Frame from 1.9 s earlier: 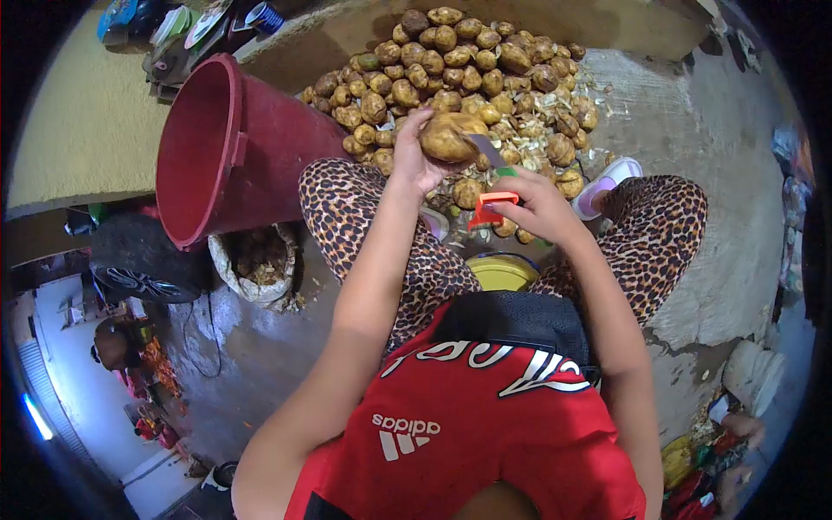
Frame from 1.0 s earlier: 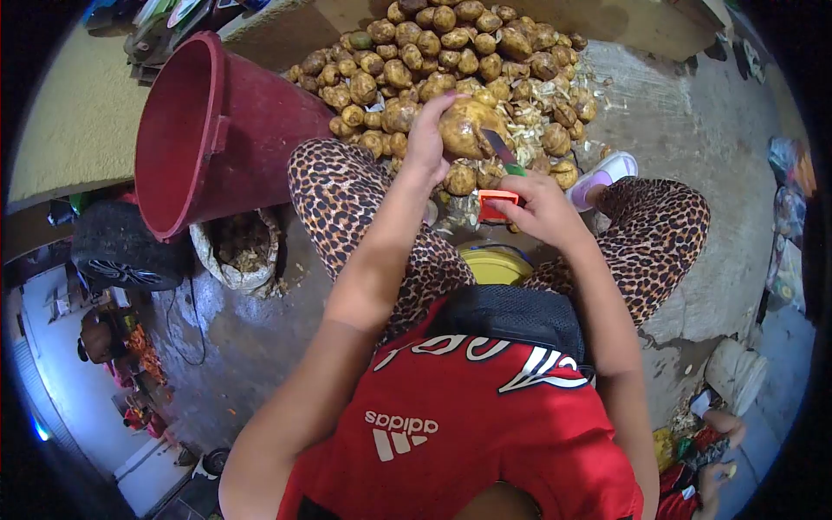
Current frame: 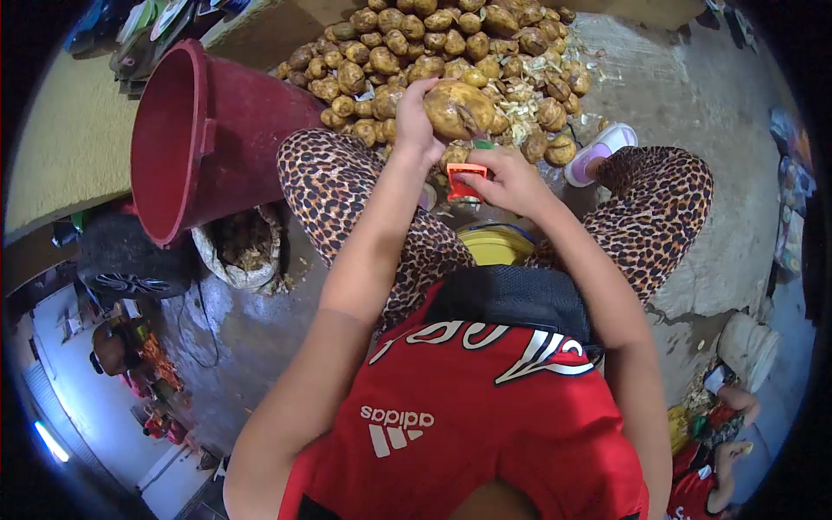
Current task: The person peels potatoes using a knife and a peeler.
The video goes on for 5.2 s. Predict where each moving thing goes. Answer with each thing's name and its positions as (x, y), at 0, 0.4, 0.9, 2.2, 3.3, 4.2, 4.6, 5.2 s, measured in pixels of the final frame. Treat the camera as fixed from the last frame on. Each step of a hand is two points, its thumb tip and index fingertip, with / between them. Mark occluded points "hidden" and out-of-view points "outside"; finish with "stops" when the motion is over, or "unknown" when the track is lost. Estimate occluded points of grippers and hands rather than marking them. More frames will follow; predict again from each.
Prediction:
large potato: (459, 110) (453, 106) (457, 106) (454, 93) (460, 94) (455, 90) (456, 90) (466, 100)
green-handled knife: (481, 142) (478, 132) (481, 132) (510, 112) (499, 116) (506, 116) (507, 116) (497, 122)
orange peeler: (465, 182) (460, 183) (467, 180) (493, 156) (483, 157) (488, 153) (488, 154) (471, 158)
left hand: (430, 79)/(459, 79) (424, 78)/(442, 77) (432, 73)/(461, 78) (427, 62)/(467, 73) (436, 65)/(473, 72) (431, 58)/(467, 68) (433, 59)/(468, 69) (445, 67)/(478, 77)
right hand: (469, 181)/(471, 173) (459, 171)/(462, 164) (464, 172)/(470, 166) (497, 152)/(501, 144) (484, 151)/(487, 142) (492, 151)/(498, 143) (493, 151)/(501, 144) (476, 155)/(476, 148)

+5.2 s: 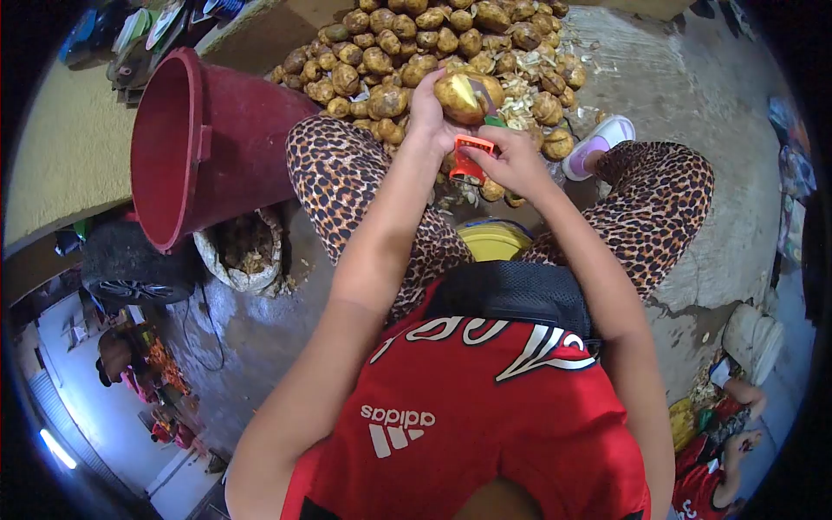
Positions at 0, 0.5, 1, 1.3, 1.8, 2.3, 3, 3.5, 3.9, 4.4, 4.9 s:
large potato: (463, 99) (445, 87) (459, 86) (456, 86) (465, 89) (459, 93) (453, 66) (475, 22) (473, 18) (479, 28) (479, 18)
green-handled knife: (494, 121) (512, 117) (493, 115) (493, 116) (497, 116) (502, 116) (582, 87) (561, 28) (565, 8) (564, 9) (590, 4)
orange peeler: (469, 157) (489, 141) (476, 135) (476, 142) (478, 135) (482, 169) (563, 55) (531, 3) outside outside outside
left hand: (441, 67)/(474, 76) (416, 64)/(450, 66) (429, 65)/(462, 64) (429, 62)/(461, 65) (435, 65)/(461, 66) (436, 67)/(470, 74) (433, 42)/(447, 39) (445, 2)/(479, 1) (486, 30)/(459, 5) (497, 60)/(472, 12) (479, 30)/(471, 6)
right hand: (474, 154)/(474, 147) (501, 151)/(502, 140) (496, 144)/(495, 140) (492, 150)/(490, 139) (491, 144)/(490, 132) (484, 152)/(493, 152) (578, 43)/(568, 47) outside outside outside outside

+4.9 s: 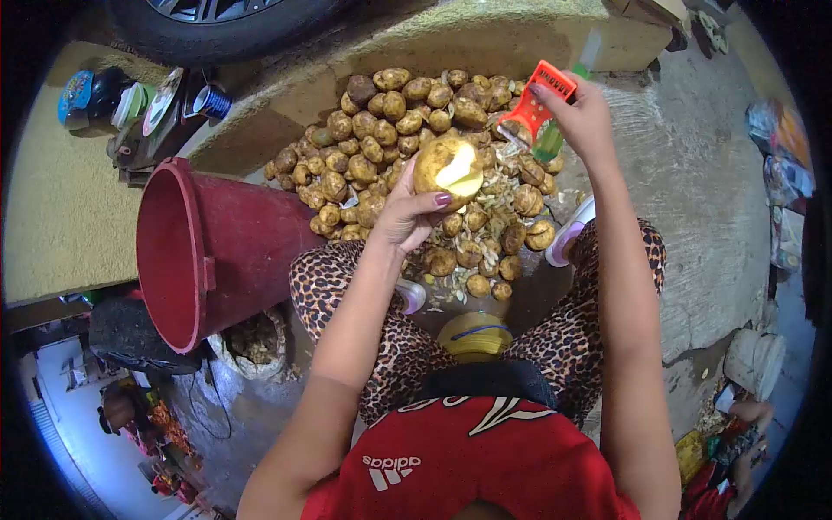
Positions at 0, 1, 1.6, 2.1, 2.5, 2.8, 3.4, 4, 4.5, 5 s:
large potato: (449, 172) (451, 183) (449, 189) (444, 190) (437, 187) (433, 175) (450, 191) (450, 199) stops
green-handled knife: (555, 127) (563, 115) (531, 151) (516, 156) (528, 127) (522, 132) (535, 133) (553, 127) (525, 141) (516, 143)
orange peeler: (534, 104) (541, 92) (504, 130) (487, 140) (506, 104) (499, 109) (513, 108) (527, 108) (500, 123) (490, 132)
left hand: (448, 195)/(442, 150) (459, 208)/(446, 160) (435, 213)/(456, 162) (421, 214)/(466, 170) (411, 216)/(453, 167) (423, 211)/(451, 161) (447, 235)/(450, 164) (457, 243)/(454, 168) (455, 242)/(455, 174) (450, 235)/(434, 169)
right hand: (539, 90)/(547, 81) (553, 70)/(551, 69) (507, 108)/(497, 97) (493, 113)/(483, 105) (519, 79)/(514, 75) (513, 84)/(505, 80) (527, 82)/(520, 80) (536, 79)/(534, 80) (499, 100)/(497, 101) (490, 104)/(485, 102)

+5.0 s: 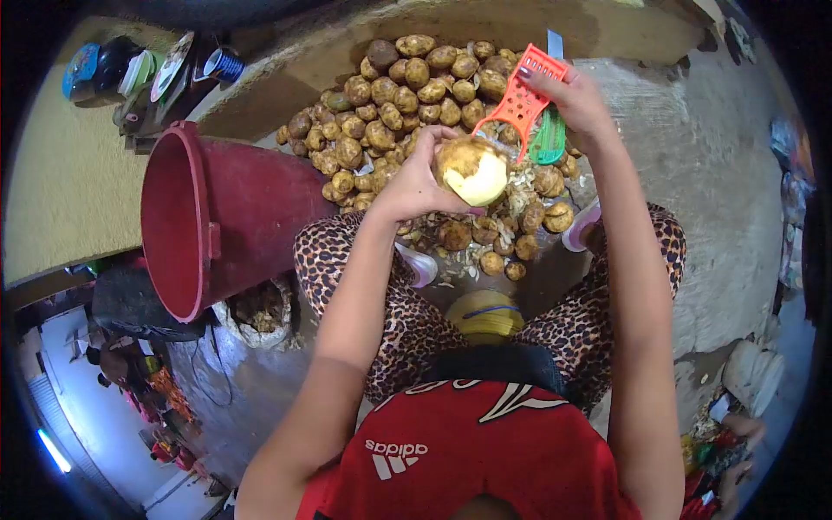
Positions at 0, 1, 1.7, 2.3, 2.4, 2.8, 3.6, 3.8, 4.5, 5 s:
large potato: (471, 172) (438, 149) (453, 160) (443, 153) (438, 154) (438, 144) (434, 150) (441, 152) (441, 150) (432, 122)
green-handled knife: (550, 118) (506, 135) (524, 124) (531, 130) (519, 145) (530, 129) (514, 135) (561, 100) (569, 100) (513, 113)
orange peeler: (523, 104) (467, 126) (488, 105) (498, 105) (481, 126) (495, 111) (479, 115) (531, 73) (539, 70) (480, 93)
left hand: (473, 210)/(460, 138) (409, 116)/(450, 115) (425, 120)/(466, 124) (410, 118)/(453, 115) (411, 119)/(452, 115) (400, 121)/(445, 116) (406, 119)/(439, 114) (408, 121)/(442, 117) (408, 124)/(445, 116) (398, 105)/(430, 101)
right hand: (525, 75)/(519, 72) (478, 106)/(478, 99) (503, 82)/(505, 77) (509, 79)/(505, 74) (491, 103)/(491, 96) (506, 88)/(507, 83) (492, 92)/(494, 92) (538, 56)/(536, 55) (557, 51)/(556, 50) (493, 71)/(496, 63)

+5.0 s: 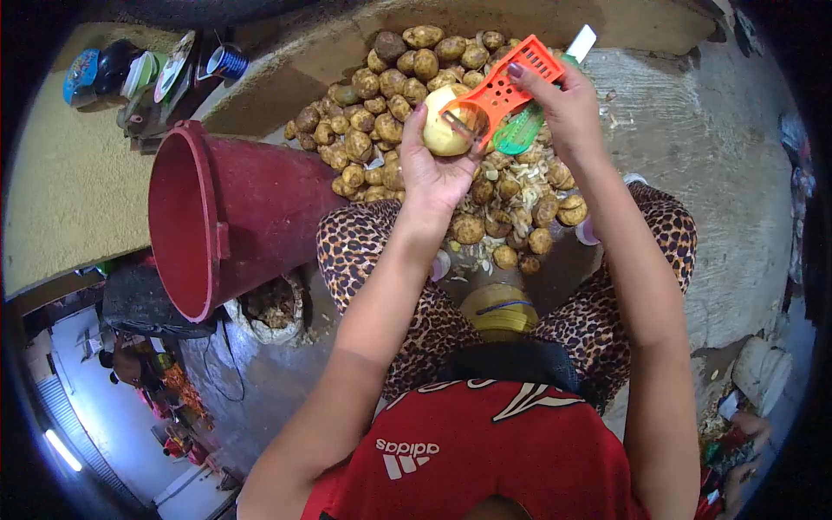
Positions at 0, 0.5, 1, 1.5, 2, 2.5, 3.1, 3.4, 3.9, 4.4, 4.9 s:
large potato: (451, 121) (453, 138) (456, 141) (455, 142) (463, 138) (473, 154) (476, 159) (466, 145) (470, 153) (480, 161) (480, 158)
green-handled knife: (533, 114) (591, 77) (569, 101) (556, 113) (536, 102) (561, 113) (571, 120) (538, 125) (554, 127) (564, 130) (571, 122)
orange peeler: (501, 94) (567, 44) (536, 73) (522, 87) (488, 123) (523, 90) (536, 95) (498, 123) (517, 104) (524, 112) (539, 97)
left hand: (417, 104)/(448, 99) (425, 117)/(453, 111) (423, 120)/(462, 116) (420, 122)/(459, 115) (435, 113)/(459, 109) (449, 124)/(466, 117) (440, 122)/(479, 121) (434, 120)/(475, 120) (442, 120)/(471, 121) (458, 127)/(466, 124) (482, 163)/(464, 121)
right hand: (514, 72)/(516, 63) (580, 35)/(577, 28) (556, 53)/(547, 44) (539, 66)/(533, 52) (493, 107)/(503, 89) (536, 69)/(540, 60) (547, 71)/(541, 68) (508, 101)/(506, 88) (531, 79)/(529, 71) (532, 89)/(532, 80) (549, 75)/(547, 74)

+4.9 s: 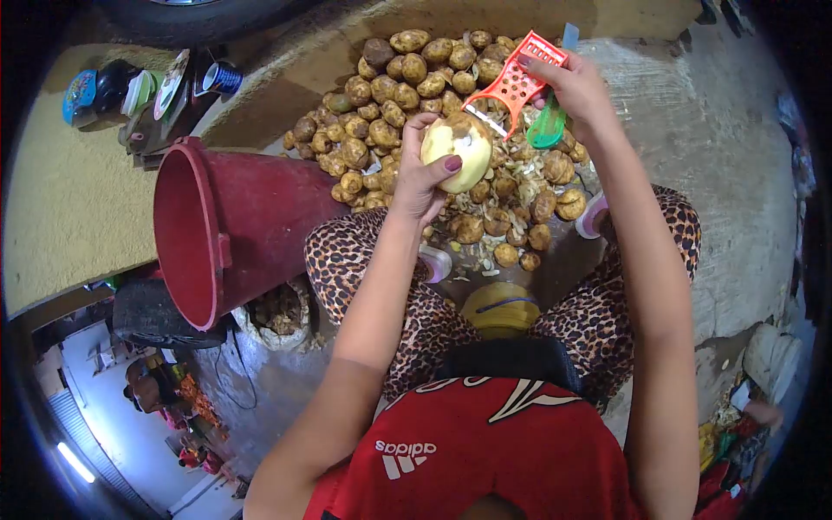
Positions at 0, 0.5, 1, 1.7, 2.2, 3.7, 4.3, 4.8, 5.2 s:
large potato: (456, 153) (460, 142) (473, 145) (428, 139) (433, 132) (429, 134) (424, 124) stops
green-handled knife: (553, 108) (564, 102) (563, 105) (491, 141) (479, 154) (482, 148) (474, 142) stops
orange peeler: (516, 86) (527, 74) (522, 81) (483, 173) (473, 179) (477, 183) (469, 184) stops
left hand: (456, 157)/(440, 118) (488, 173)/(446, 118) (501, 178)/(458, 116) (458, 162)/(406, 120) (464, 157)/(411, 116) (450, 157)/(411, 118) (446, 141)/(395, 108) (448, 147)/(398, 108) (453, 146)/(402, 110)
right hand: (524, 61)/(523, 62) (532, 48)/(535, 54) (529, 50)/(537, 51) (502, 177)/(499, 171) (492, 179)/(493, 178) (496, 185)/(484, 173) (479, 188)/(483, 177) (487, 193)/(485, 182) (488, 186)/(481, 176)

